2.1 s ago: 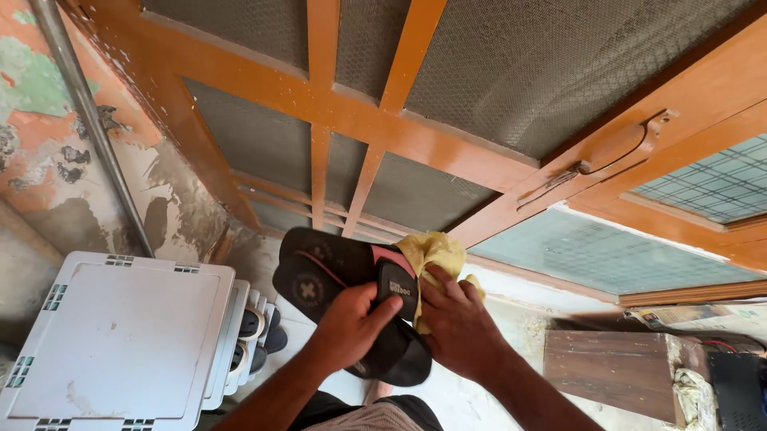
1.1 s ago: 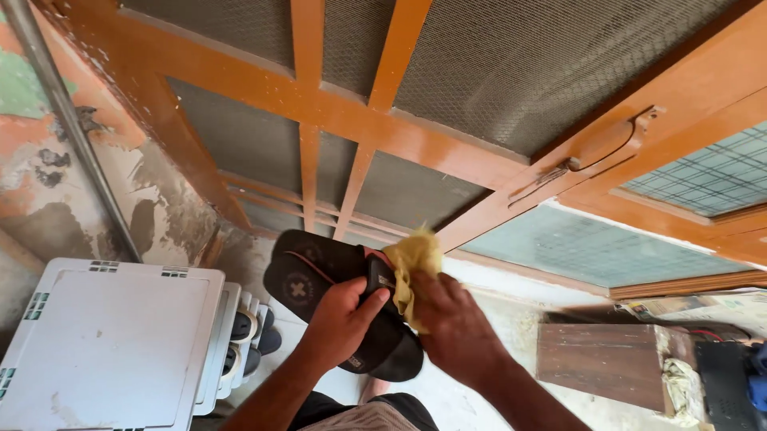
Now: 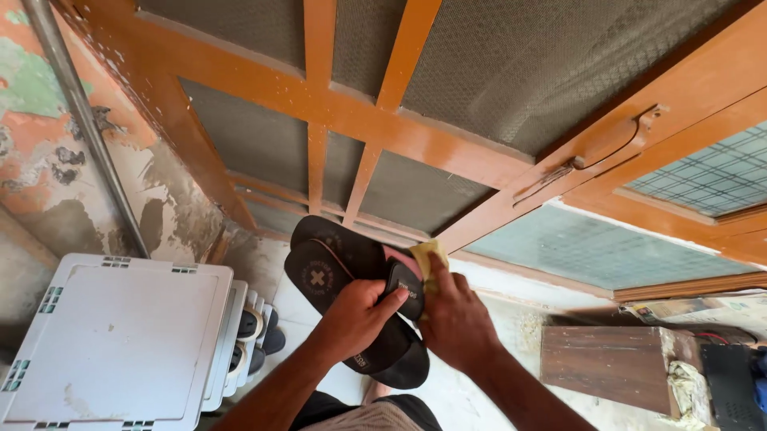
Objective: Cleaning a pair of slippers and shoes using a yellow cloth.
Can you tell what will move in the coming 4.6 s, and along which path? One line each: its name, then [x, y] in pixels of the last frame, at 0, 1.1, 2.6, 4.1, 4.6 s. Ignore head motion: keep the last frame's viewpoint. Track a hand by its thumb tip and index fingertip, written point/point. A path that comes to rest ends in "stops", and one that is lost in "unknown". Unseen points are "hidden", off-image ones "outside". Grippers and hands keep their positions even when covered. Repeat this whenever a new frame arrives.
yellow cloth: [429, 260] [456, 283] [488, 290] [494, 301] [482, 324]
black and pink slipper: [366, 259] [368, 254] [378, 258] [361, 251] [404, 268]
black and pink slipper: [362, 326] [374, 321] [370, 330] [370, 323] [378, 358]
left hand: [405, 291]/[392, 309] [387, 268]/[393, 285] [401, 307]/[390, 315] [386, 290]/[388, 297] [403, 317]/[407, 316]
right hand: [422, 321]/[420, 288] [471, 312]/[459, 284] [499, 320]/[477, 282] [484, 322]/[488, 284] [469, 287]/[465, 274]

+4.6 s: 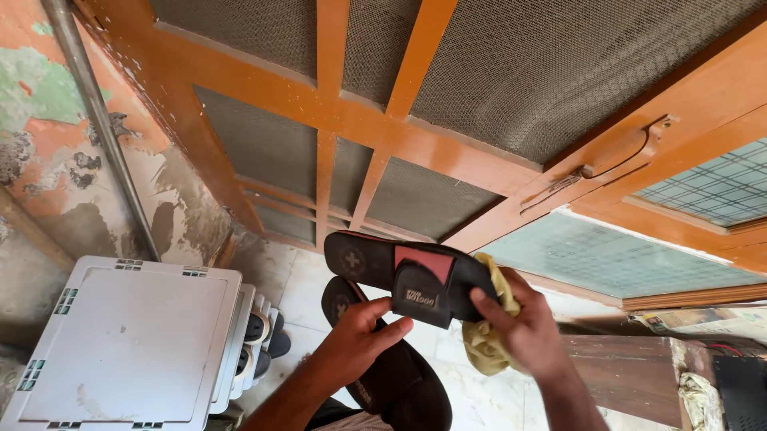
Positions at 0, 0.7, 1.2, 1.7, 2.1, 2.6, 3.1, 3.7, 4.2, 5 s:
yellow cloth: [488, 333] [500, 244] [460, 288] [452, 330] [435, 310] [442, 336] [465, 340] [470, 358] [443, 378] [490, 321]
black and pink slipper: [410, 275] [375, 255] [353, 282] [331, 291] [321, 299] [339, 309] [343, 301] [355, 285] [363, 297] [359, 269]
black and pink slipper: [383, 365] [391, 336] [398, 335] [362, 355] [358, 363] [362, 374] [368, 356] [381, 340] [390, 354] [401, 315]
left hand: [409, 324]/[413, 324] [375, 274]/[393, 283] [404, 307]/[397, 271] [376, 306]/[379, 298] [375, 313]/[376, 304] [372, 320]/[378, 316] [370, 307]/[381, 302] [349, 294]/[403, 285] [349, 304]/[397, 289] [313, 282]/[395, 249]
right hand: [475, 296]/[471, 282] [491, 268]/[521, 224] [466, 327]/[471, 285] [463, 390]/[440, 385] [429, 358]/[420, 321] [443, 410]/[427, 396] [472, 380]/[469, 317] [481, 397]/[454, 352] [464, 425]/[441, 395] [483, 374]/[481, 323]

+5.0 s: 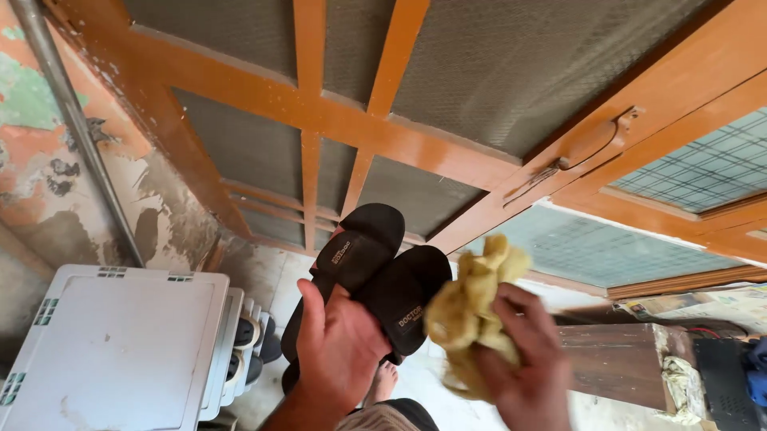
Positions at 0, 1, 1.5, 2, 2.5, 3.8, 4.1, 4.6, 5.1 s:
yellow cloth: [473, 311] [467, 368] [460, 306] [454, 361] [413, 262] [380, 312] [391, 316] [420, 324] [408, 322]
black and pink slipper: [343, 266] [356, 255] [365, 277] [366, 286] [346, 320] [323, 286] [337, 286] [347, 276] [361, 262]
black and pink slipper: [386, 309] [382, 315] [375, 345] [395, 357] [402, 396] [351, 409] [351, 400] [347, 375] [306, 364]
left hand: [296, 280]/[378, 245] [349, 271]/[379, 256] [394, 291]/[396, 286] [411, 310]/[389, 304] [412, 412]/[399, 368] [319, 419]/[322, 366] [323, 419]/[326, 351] [320, 408]/[315, 342] [334, 392]/[337, 337]
right hand: [468, 364]/[465, 314] [488, 397]/[484, 362] [443, 380]/[434, 363] [489, 417]/[461, 398] [430, 323]/[409, 292] [385, 390]/[360, 311] [404, 364]/[376, 293] [433, 356]/[422, 306] [414, 346]/[383, 319]

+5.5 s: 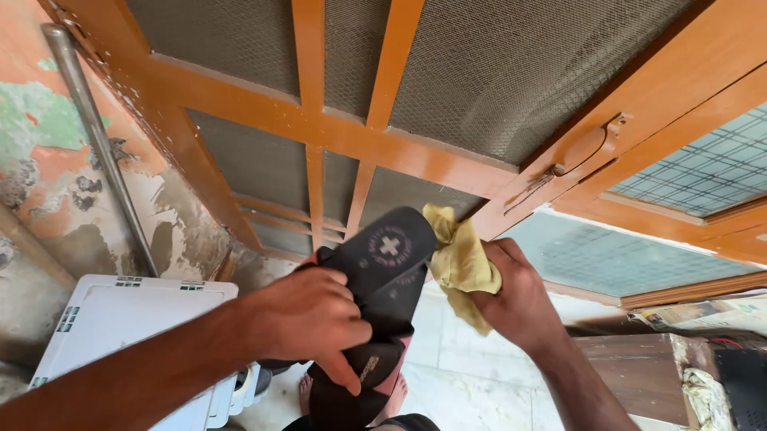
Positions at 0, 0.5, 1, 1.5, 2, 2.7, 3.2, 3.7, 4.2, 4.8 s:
yellow cloth: [461, 266] [455, 299] [499, 309] [578, 296] [475, 355] [447, 346] [457, 348] [471, 372] [473, 336] [472, 365]
black and pink slipper: [354, 266] [370, 264] [344, 381] [321, 376] [327, 401] hidden hidden hidden hidden hidden
black and pink slipper: [372, 347] [404, 339] [450, 275] [410, 295] [430, 358] [416, 378] [425, 378] [419, 367] [424, 352] [425, 370]
left hand: [347, 399]/[337, 341] [379, 384]/[369, 325] [377, 314]/[371, 329] [341, 321]/[340, 343] [352, 342]/[351, 366] [355, 386]/[347, 382] [369, 387]/[358, 385] [362, 352]/[361, 359] [369, 328]/[368, 344] [363, 333]/[364, 350]
right hand: [471, 288]/[469, 248] [431, 299]/[427, 274] [492, 279]/[479, 267] [562, 314]/[571, 286] [463, 375]/[450, 337] [449, 351]/[426, 296] [438, 357]/[439, 312] [462, 383]/[445, 347] [466, 355]/[475, 335] [468, 391]/[451, 372]

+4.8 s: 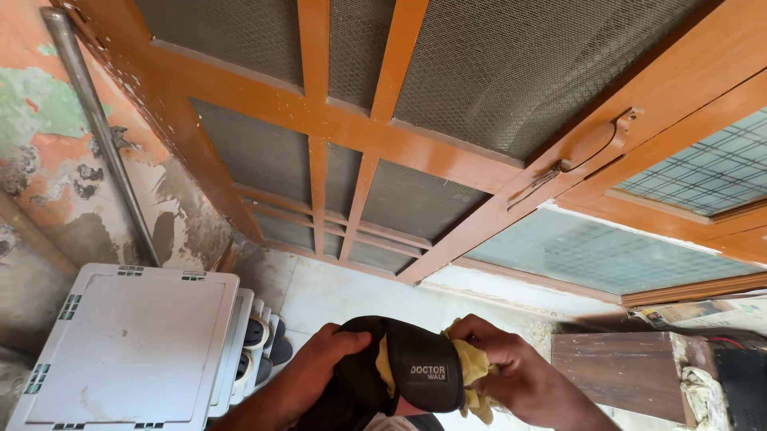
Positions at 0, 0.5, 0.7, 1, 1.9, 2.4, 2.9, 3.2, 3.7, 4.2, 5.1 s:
yellow cloth: [470, 365] [374, 361] [364, 359] [373, 370] [507, 313] [441, 295] [490, 276] [480, 257] [432, 171] [485, 216] [435, 357]
black and pink slipper: hidden hidden hidden hidden hidden [311, 396] [338, 401] [372, 392] [440, 375] [376, 356] [367, 388]
black and pink slipper: [422, 369] [420, 366] [414, 363] [423, 375] [371, 345] [394, 323] [405, 316] [419, 318] [406, 290] [361, 274] [358, 280]
left hand: [360, 331]/[361, 347] [362, 328]/[370, 347] [353, 319]/[364, 338] [361, 339]/[368, 345] [295, 331]/[301, 334] [325, 325]/[331, 329] [352, 338]/[351, 335] [389, 367]/[389, 358] [348, 267]/[428, 300] [336, 264]/[376, 274] [376, 304]/[393, 297]
right hand: [465, 391]/[448, 372] [431, 369]/[425, 370] [432, 367]/[421, 366] [430, 398]/[415, 380] [525, 342]/[524, 317] [458, 338]/[453, 302] [510, 284]/[495, 264] [484, 265]/[473, 251] [443, 191]/[433, 173] [495, 240]/[492, 209] [436, 381]/[415, 370]

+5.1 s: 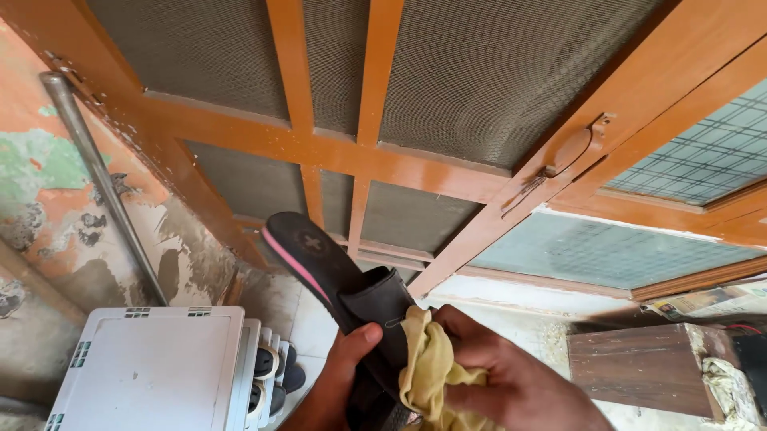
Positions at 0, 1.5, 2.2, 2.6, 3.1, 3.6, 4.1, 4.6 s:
yellow cloth: [434, 374] [404, 360] [427, 370] [416, 365] [385, 398] [401, 370] [400, 376] [372, 392]
black and pink slipper: [374, 409] [341, 404] [361, 397] [351, 409] [324, 426] [326, 429] [334, 424] [322, 424]
black and pink slipper: [357, 302] [342, 284] [387, 288] [371, 305] [357, 313] [338, 309] [323, 315] [323, 312]
left hand: [375, 324]/[394, 315] [341, 306]/[381, 309] [393, 301]/[414, 305] [370, 306]/[398, 324] [352, 317]/[385, 332] [332, 310]/[362, 325] [305, 315]/[342, 312] [308, 320]/[348, 321]
right hand: [437, 398]/[415, 389] [400, 372]/[390, 351] [438, 362]/[421, 344] [424, 368]/[411, 354] [396, 397]/[376, 373] [414, 373]/[392, 353] [404, 388]/[407, 378] outside/[392, 414]

